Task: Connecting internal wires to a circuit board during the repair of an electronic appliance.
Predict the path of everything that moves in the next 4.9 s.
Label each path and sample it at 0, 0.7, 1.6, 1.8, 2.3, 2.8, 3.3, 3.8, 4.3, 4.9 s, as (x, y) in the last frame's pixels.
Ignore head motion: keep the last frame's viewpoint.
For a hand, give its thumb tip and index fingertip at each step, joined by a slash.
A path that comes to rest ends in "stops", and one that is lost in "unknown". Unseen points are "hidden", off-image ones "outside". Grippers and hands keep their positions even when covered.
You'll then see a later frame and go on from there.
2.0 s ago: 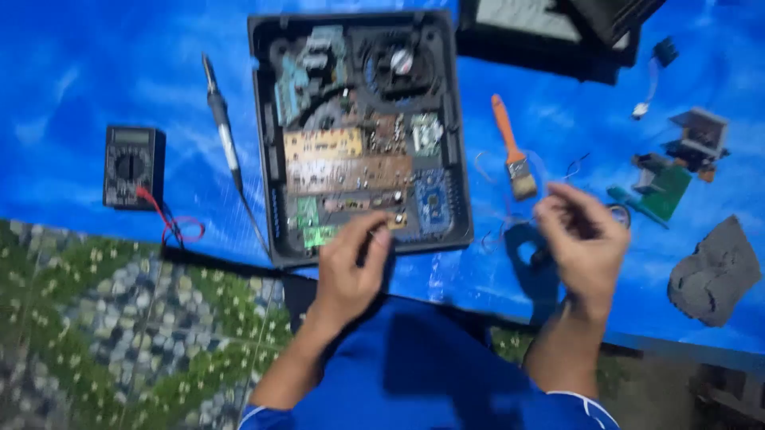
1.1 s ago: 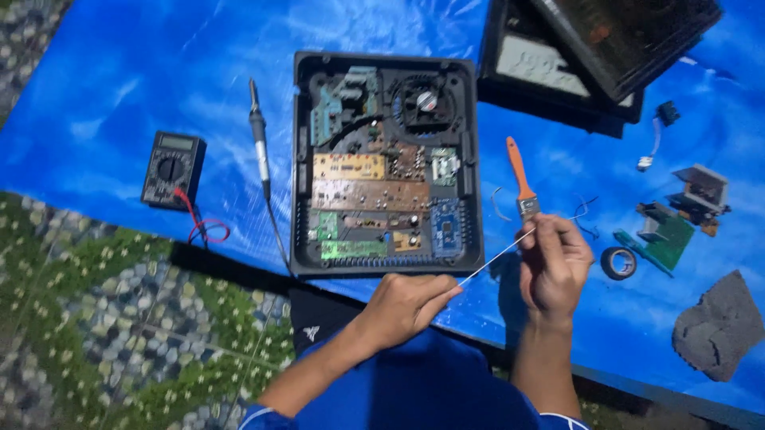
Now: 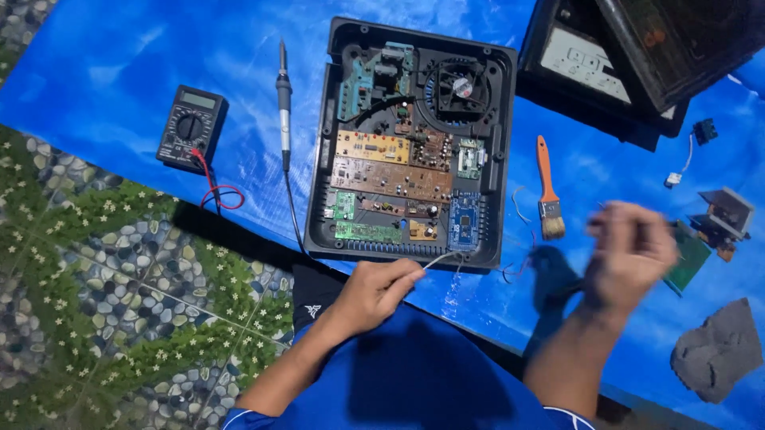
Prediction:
thin white wire: (440, 257) (437, 272) (448, 246) (449, 218) (469, 254) (483, 250) (459, 246) (449, 257) (436, 230) (416, 121)
left hand: (416, 277)/(423, 277) (417, 270)/(435, 266) (433, 245)/(447, 228) (448, 248)/(447, 236) (453, 277)/(457, 274) (453, 278)/(464, 275) (444, 267)/(436, 277) (433, 279)/(424, 313) (418, 256)/(410, 288) (389, 145)/(389, 143)
right hand: (615, 209)/(618, 208) (449, 281)/(443, 276) (459, 239)/(460, 238) (454, 241)/(454, 238) (491, 217)/(484, 217) (523, 201)/(515, 202) (490, 204)/(510, 175) (443, 207)/(454, 186) (453, 196)/(452, 186) (459, 100)/(451, 97)

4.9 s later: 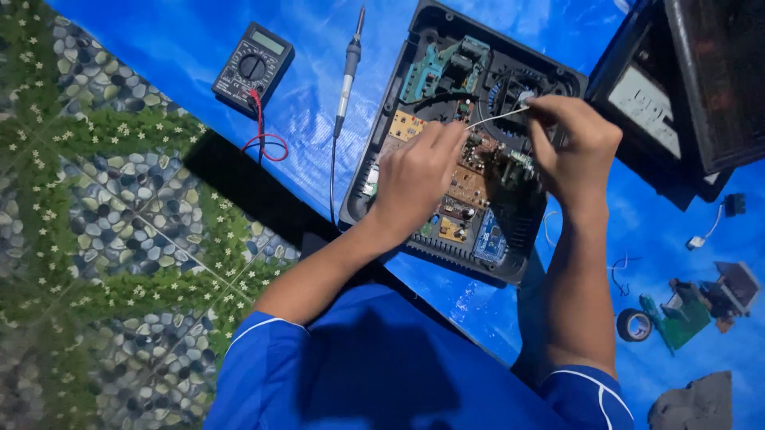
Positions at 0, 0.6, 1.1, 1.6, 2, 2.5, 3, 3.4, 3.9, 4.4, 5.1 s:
thin white wire: (490, 118) (490, 103) (493, 122) (500, 131) (500, 132) (496, 131) (489, 125) (484, 123) (481, 122) (462, 84) (469, 106)
left hand: (462, 133)/(460, 133) (456, 115)/(450, 126) (459, 138)/(455, 149) (457, 145)/(463, 136) (454, 142)/(461, 137) (448, 144)/(457, 143) (436, 138)/(444, 145) (424, 130)/(432, 153) (425, 133)/(434, 153) (402, 115)/(420, 131) (421, 129)/(436, 139)
right hand: (532, 110)/(528, 104) (538, 91)/(533, 83) (539, 104)/(537, 105) (551, 125)/(557, 123) (558, 133)/(559, 124) (557, 171)/(570, 141) (736, 190)/(712, 187) (708, 196)/(678, 195) (628, 139)/(620, 141) (528, 148)/(535, 152) (504, 140)/(511, 127)

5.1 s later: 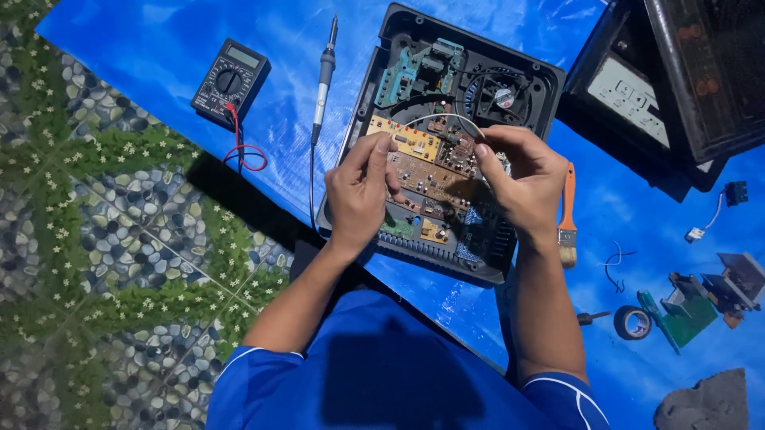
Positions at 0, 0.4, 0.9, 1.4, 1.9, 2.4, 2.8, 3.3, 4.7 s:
thin white wire: (435, 116) (438, 133) (454, 146) (471, 151) (426, 143) (430, 136) (432, 134) (431, 140) (435, 162)
left hand: (383, 142)/(402, 151) (378, 146)/(397, 155) (399, 162)/(415, 166) (420, 172)/(436, 177) (385, 167)/(391, 152) (374, 157)/(394, 160) (374, 155)/(394, 159) (376, 159)/(396, 163) (404, 178)/(412, 163)
right hand: (476, 147)/(482, 133) (492, 142)/(494, 140) (516, 134)/(520, 131) (532, 129)/(534, 125) (547, 134)/(546, 118) (487, 159)/(481, 150) (489, 160)/(480, 160) (479, 166)/(471, 168) (477, 173)/(470, 150)

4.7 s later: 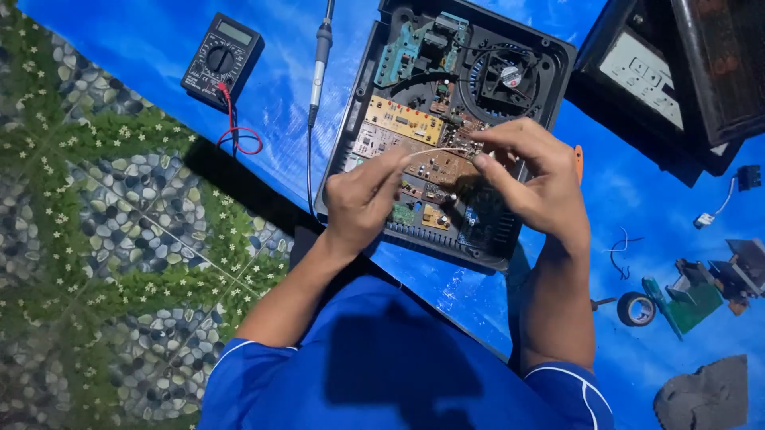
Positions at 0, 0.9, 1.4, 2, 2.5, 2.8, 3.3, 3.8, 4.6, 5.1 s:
thin white wire: (435, 149) outside outside outside outside outside outside outside outside outside
left hand: (403, 165)/(412, 150) outside outside/(466, 4) outside/(465, 1) outside outside outside outside outside outside
right hand: (479, 162)/(473, 138) outside (515, 7)/outside (516, 5)/outside (515, 5)/outside (516, 3)/outside (513, 6)/outside (514, 7)/outside outside (515, 1)/outside

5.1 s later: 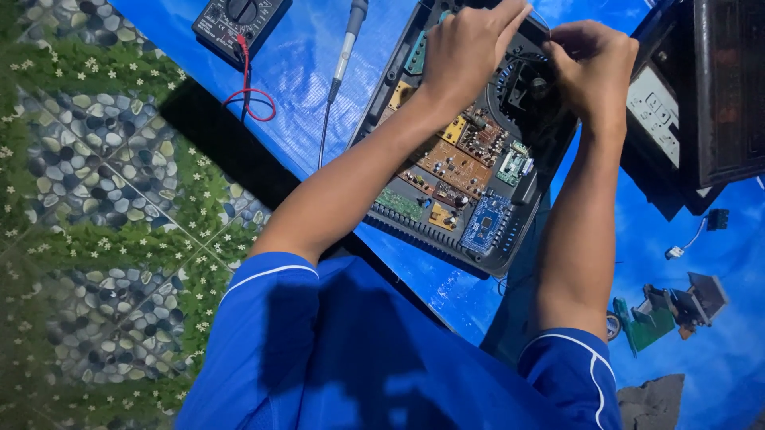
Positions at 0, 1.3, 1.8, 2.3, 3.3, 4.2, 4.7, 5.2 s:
left hand: (518, 12)/outside (516, 15)/outside (513, 13)/outside (512, 14)/outside (517, 33)/(525, 14) (519, 33)/(512, 31) stops
right hand: (551, 45)/(555, 30) (561, 44)/(564, 3) (560, 43)/(572, 5) (561, 36)/(590, 27) (545, 40)/(544, 28) (542, 41)/(546, 27) (537, 47)/(541, 34) (537, 50)/(538, 38)

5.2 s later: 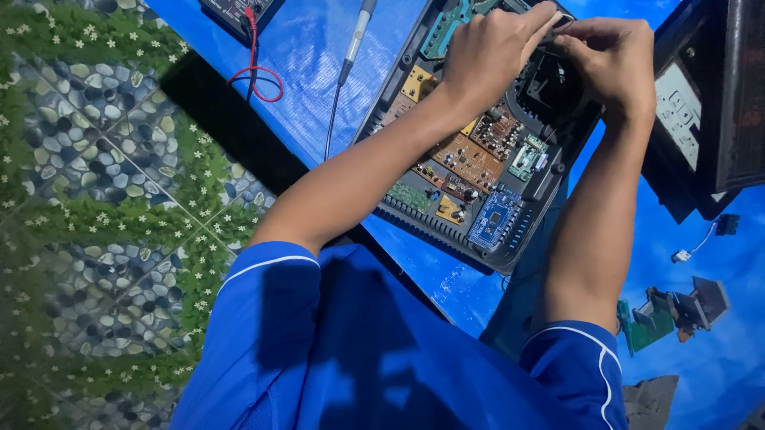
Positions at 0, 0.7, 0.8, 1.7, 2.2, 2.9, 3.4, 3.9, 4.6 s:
thin white wire: (567, 17) (566, 17) (566, 18) (562, 26) (560, 31) (554, 37) (555, 38) (550, 40) (548, 41)
left hand: (547, 21)/(541, 18) (545, 24)/(546, 9) (546, 24)/(544, 13) (543, 27)/(534, 31) (542, 33)/(536, 37) (541, 36)/(534, 39) (539, 36)/(533, 41) (534, 38)/(535, 39) (531, 39)/(530, 40)
right hand: (561, 41)/(563, 28) (563, 42)/(562, 27) (564, 43)/(564, 28) (565, 50)/(567, 33) (562, 58)/(562, 44) (557, 65)/(557, 50) stops

